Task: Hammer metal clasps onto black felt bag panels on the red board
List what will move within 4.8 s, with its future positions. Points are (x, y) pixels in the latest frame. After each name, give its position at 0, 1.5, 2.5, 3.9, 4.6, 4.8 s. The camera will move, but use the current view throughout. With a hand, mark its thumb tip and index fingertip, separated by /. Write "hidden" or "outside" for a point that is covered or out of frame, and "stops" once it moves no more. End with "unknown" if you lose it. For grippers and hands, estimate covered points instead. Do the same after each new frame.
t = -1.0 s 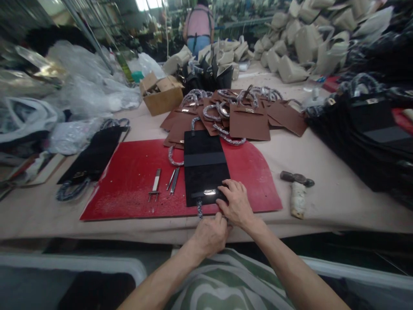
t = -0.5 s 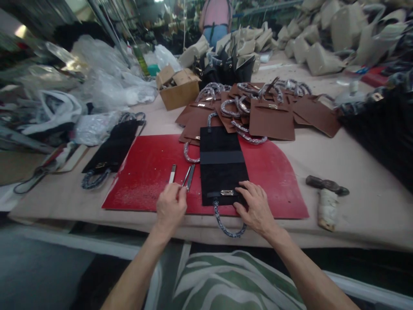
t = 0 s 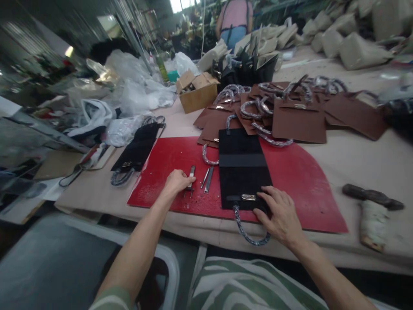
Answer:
pronged metal punch tool: (191, 179) (195, 187) (211, 191) (214, 188) (216, 183) (215, 184)
left hand: (193, 179)/(187, 182) (204, 192)/(205, 189) (221, 195)/(221, 191) (225, 194)/(224, 192) (226, 190)/(225, 190) (225, 190)/(224, 189)
right hand: (256, 207)/(257, 195) (255, 208)/(254, 193) (255, 209)/(255, 194) (256, 209)/(256, 193) (250, 216)/(247, 203) (238, 222)/(233, 211)

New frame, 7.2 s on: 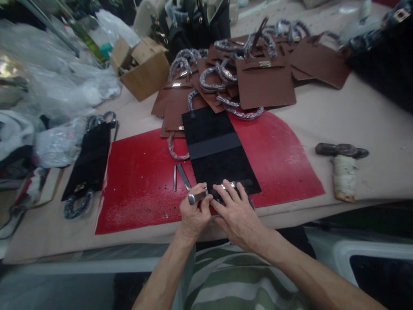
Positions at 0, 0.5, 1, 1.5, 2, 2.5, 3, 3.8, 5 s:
pronged metal punch tool: (198, 196) (199, 192) (202, 185) (200, 183) (205, 185) (207, 186) (205, 186) (202, 188) (213, 183)
hammer with white-wrapped handle: (343, 167) (343, 167) (346, 165) (318, 162) (252, 157) (246, 166) (210, 197) (327, 163) (327, 163)
left hand: (207, 195)/(207, 191) (207, 193)/(207, 190) (208, 193)/(209, 189) (207, 193)/(209, 188) (208, 194)/(211, 190) (208, 194)/(211, 191) (208, 193)/(212, 191) (209, 196)/(210, 191) (228, 184)/(229, 178)
right hand: (214, 217)/(208, 199) (262, 188)/(257, 177) (333, 168)/(362, 167) unknown

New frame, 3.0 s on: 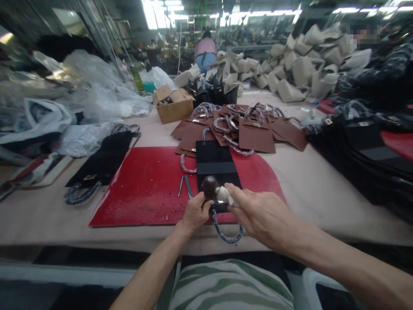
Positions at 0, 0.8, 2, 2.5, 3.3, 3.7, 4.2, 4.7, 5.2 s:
pronged metal punch tool: (207, 194) (204, 195) (215, 191) (225, 193) (221, 189) (221, 189) (225, 192) (227, 193) (229, 193)
hammer with white-wrapped handle: (218, 191) (293, 197) stops
left hand: (208, 200)/(211, 199) (208, 202)/(210, 198) (226, 194)/(226, 191) (235, 196)/(235, 193) (232, 193)/(232, 192) (232, 193)/(231, 192) (234, 196)/(233, 193) (237, 197)/(236, 193) (238, 197)/(238, 193)
right hand: (232, 202)/(224, 184) (247, 206)/(246, 195) (241, 206)/(240, 199) (242, 206)/(238, 200) (246, 199)/(242, 196) (236, 193)/(237, 193) (236, 192)/(236, 191) (237, 192)/(237, 190) (238, 188)/(239, 187)

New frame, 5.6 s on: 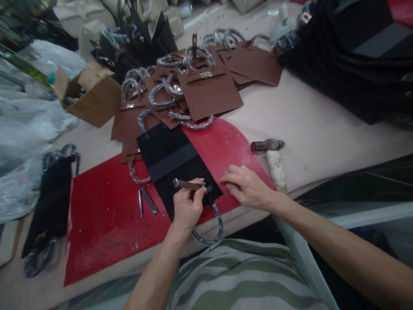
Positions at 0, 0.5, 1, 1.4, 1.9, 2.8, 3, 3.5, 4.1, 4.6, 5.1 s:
pronged metal punch tool: (190, 185) (190, 184) (198, 185) (199, 183) (201, 180) (206, 186) (207, 180) (207, 179) (119, 201) (124, 211) (124, 211)
hammer with white-wrapped handle: (273, 159) (273, 159) (273, 159) (273, 159) (275, 157) (249, 171) (243, 174) (272, 153) stops
left hand: (203, 187)/(203, 184) (202, 187)/(204, 184) (206, 189)/(207, 185) (207, 189)/(208, 185) (208, 189)/(209, 185) (209, 189)/(212, 188) (210, 189)/(212, 189) (209, 189)/(212, 187) (127, 208)/(129, 214) (173, 211)/(175, 205) (177, 215)/(184, 214)
right hand: (227, 184)/(220, 185) (226, 199)/(212, 195) (228, 203)/(212, 196) (261, 177)/(260, 169) (269, 167)/(272, 167) unknown

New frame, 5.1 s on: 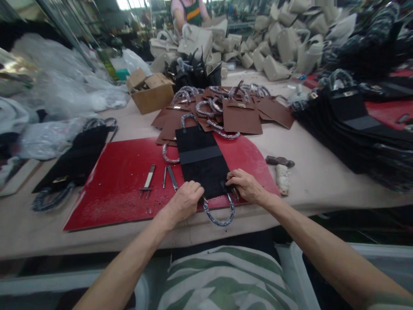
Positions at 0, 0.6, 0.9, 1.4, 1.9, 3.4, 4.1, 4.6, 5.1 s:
hammer with white-wrapped handle: (281, 172) (281, 172) (281, 172) (281, 172) (281, 172) (281, 172) (282, 171) (273, 134) (281, 113)
dark flat metal chisel: (173, 178) (173, 178) (173, 178) (173, 172) (183, 175) (201, 181) (204, 183) (207, 182) (208, 182)
left hand: (197, 194)/(202, 197) (191, 199)/(204, 195) (173, 180)/(176, 179) (181, 177)/(173, 182) (186, 175)/(182, 175) (206, 185)/(209, 183) (207, 187)/(210, 184) stops
right hand: (235, 182)/(225, 187) (226, 194)/(221, 187) (224, 195)/(221, 187) (224, 194)/(221, 187) (224, 195)/(221, 187) (228, 192)/(225, 185) (275, 173)/(284, 176) (263, 161)/(260, 152) (250, 158)/(248, 126)

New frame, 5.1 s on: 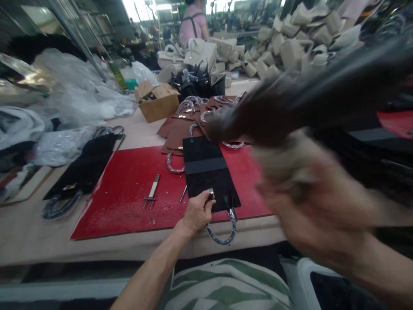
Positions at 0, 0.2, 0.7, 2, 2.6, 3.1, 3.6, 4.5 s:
hammer with white-wrapped handle: (284, 138) (236, 191) (247, 182) (246, 183) (249, 182) (264, 170) (305, 143) (252, 179)
right hand: (253, 183)/(252, 149) (249, 209)/(241, 199) (245, 192)/(246, 193) (245, 194)/(248, 193) (246, 192)/(247, 193) (259, 196)/(252, 184) (256, 205)/(250, 175) (252, 190)/(255, 193)

